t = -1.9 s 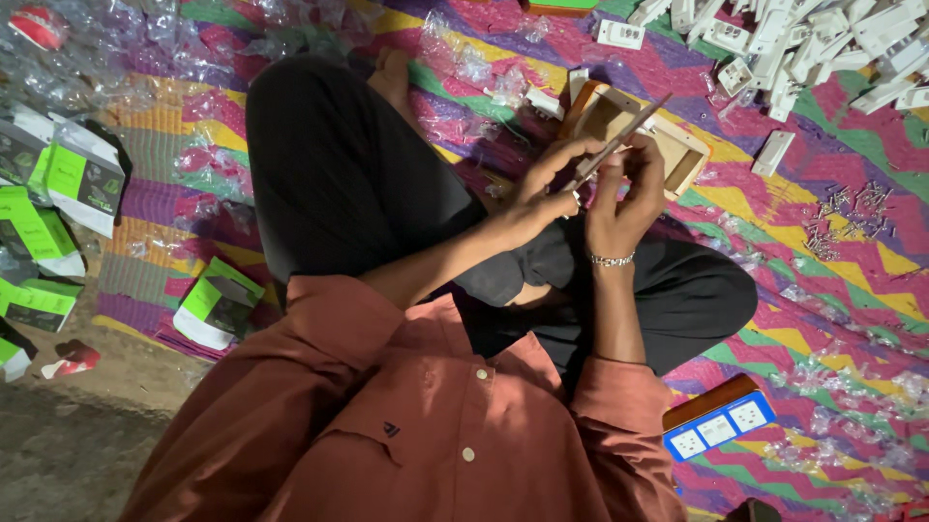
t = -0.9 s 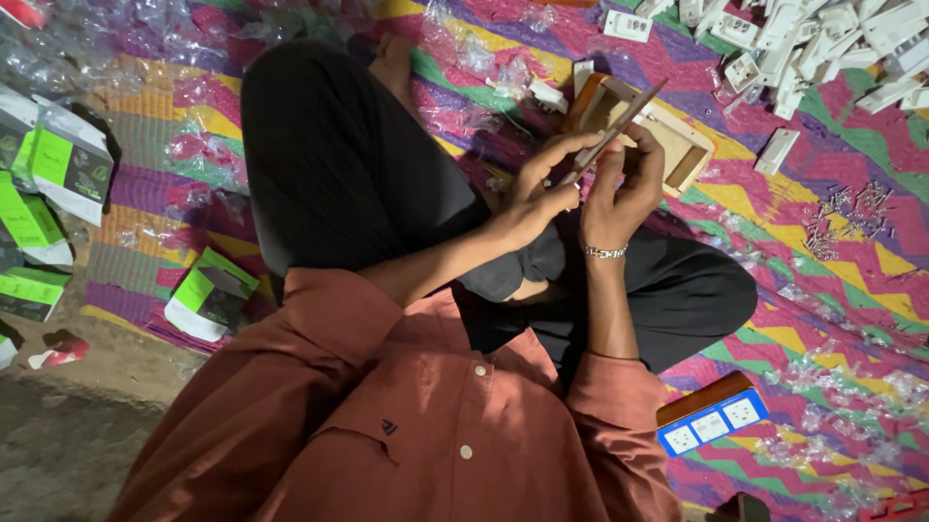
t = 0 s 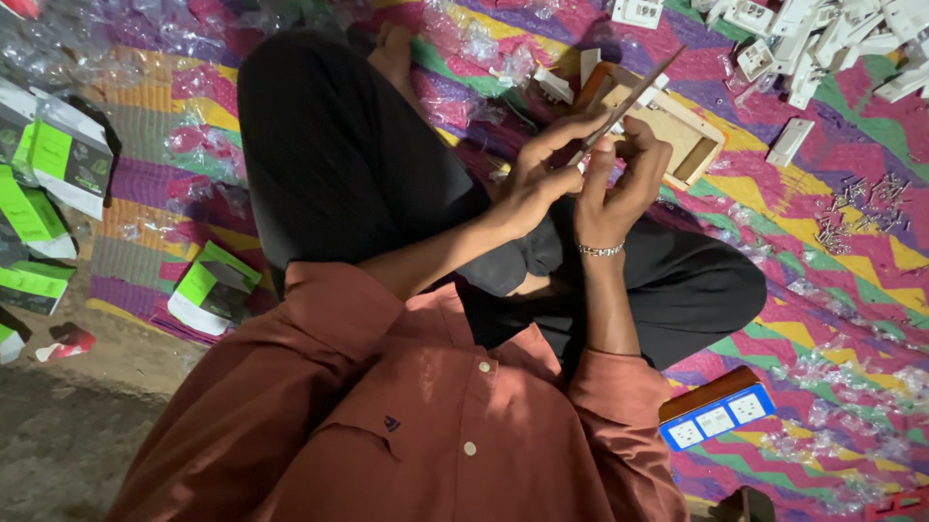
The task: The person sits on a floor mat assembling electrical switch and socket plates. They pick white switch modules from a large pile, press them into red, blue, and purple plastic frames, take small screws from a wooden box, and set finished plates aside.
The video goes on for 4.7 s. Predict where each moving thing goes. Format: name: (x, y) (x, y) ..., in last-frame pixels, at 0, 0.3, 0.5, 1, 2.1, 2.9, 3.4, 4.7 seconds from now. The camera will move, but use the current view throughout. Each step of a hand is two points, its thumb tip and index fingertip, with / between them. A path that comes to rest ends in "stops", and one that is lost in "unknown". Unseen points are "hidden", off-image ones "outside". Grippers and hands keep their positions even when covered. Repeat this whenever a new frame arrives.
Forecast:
red socket faceplate: (626, 107) (631, 118) (635, 128) (612, 147) (646, 157) (688, 167) (633, 133) (647, 147)
left hand: (576, 173)/(602, 115) (579, 182)/(607, 129) (572, 189)/(606, 137) (565, 201)/(598, 154) (438, 393)/(454, 365) (435, 418)/(432, 345) (441, 430)/(422, 371) (450, 440)/(413, 414)
right hand: (605, 139)/(626, 122) (619, 137)/(626, 131) (645, 138)/(673, 124) (653, 129)/(668, 107) (731, 147)/(689, 109) (776, 176)/(741, 125) (698, 146)/(673, 118) (629, 198)/(668, 120)

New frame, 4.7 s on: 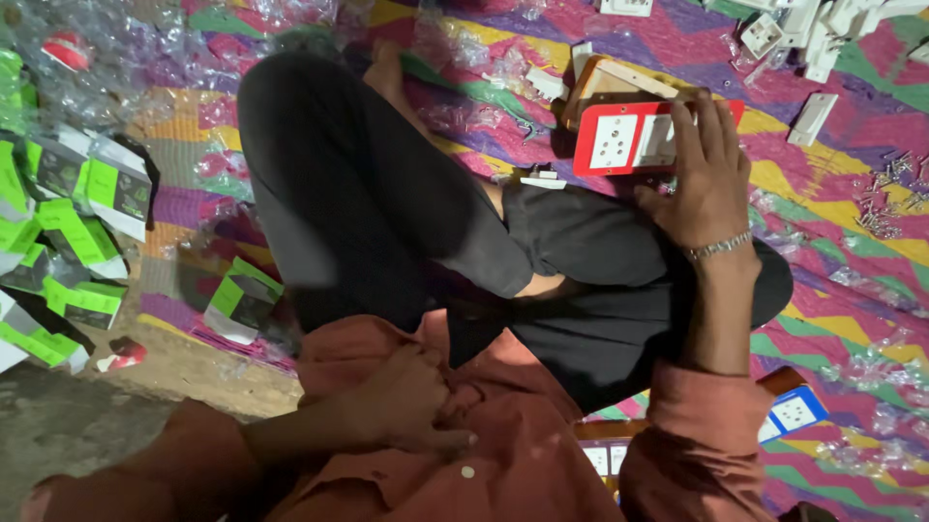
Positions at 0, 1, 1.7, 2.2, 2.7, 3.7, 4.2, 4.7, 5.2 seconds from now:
red socket faceplate: (658, 138) (649, 77) (667, 49) (681, 69) (891, 203) (708, 493) (723, 512) outside outside
open wooden switch box: (631, 87) (648, 84) (648, 84) (652, 82) (730, 130) (674, 469) (687, 477) (709, 492) (709, 492)
wooden box with empty purple frame: hidden hidden hidden hidden hidden hidden outside outside (618, 137)
left hand: (466, 445)/(431, 419) (569, 124)/(613, 75) (540, 150)/(581, 93) (548, 143)/(583, 79) (542, 75)/outside (535, 94)/(538, 62) outside outside (582, 135)/(653, 88)
right hand: (645, 192)/(677, 109) (633, 193)/(709, 104) (640, 206)/(712, 134) (619, 190)/(723, 93) (659, 142)/(765, 114) (656, 463)/(679, 501) (622, 329)/(684, 332) (624, 331)/(688, 332) (623, 337)/(687, 336)

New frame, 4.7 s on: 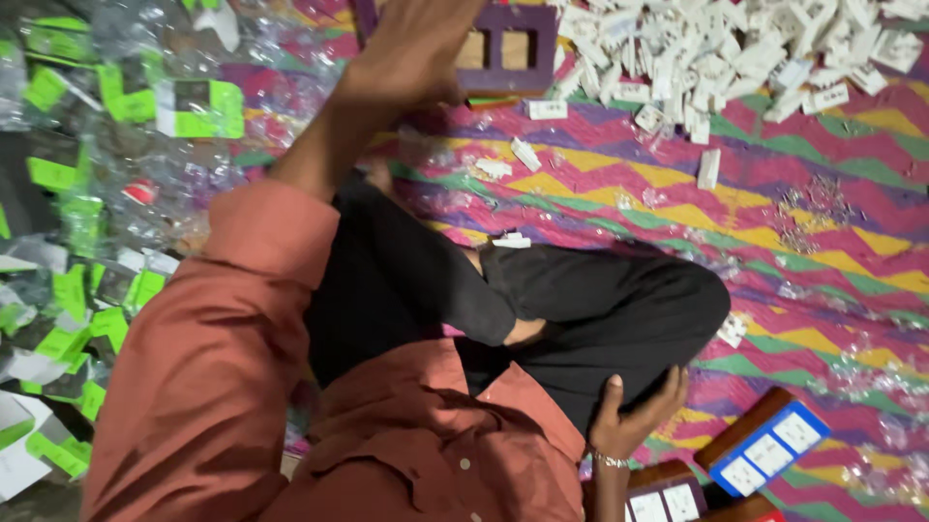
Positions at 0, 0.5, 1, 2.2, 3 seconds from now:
wooden box with empty purple frame: (472, 51) (573, 208) (564, 201) (561, 186) (554, 177)
left hand: (461, 92)/outside (544, 211)/(589, 168) (505, 224)/(548, 141) (562, 243)/(531, 165) (537, 165)/(558, 145)

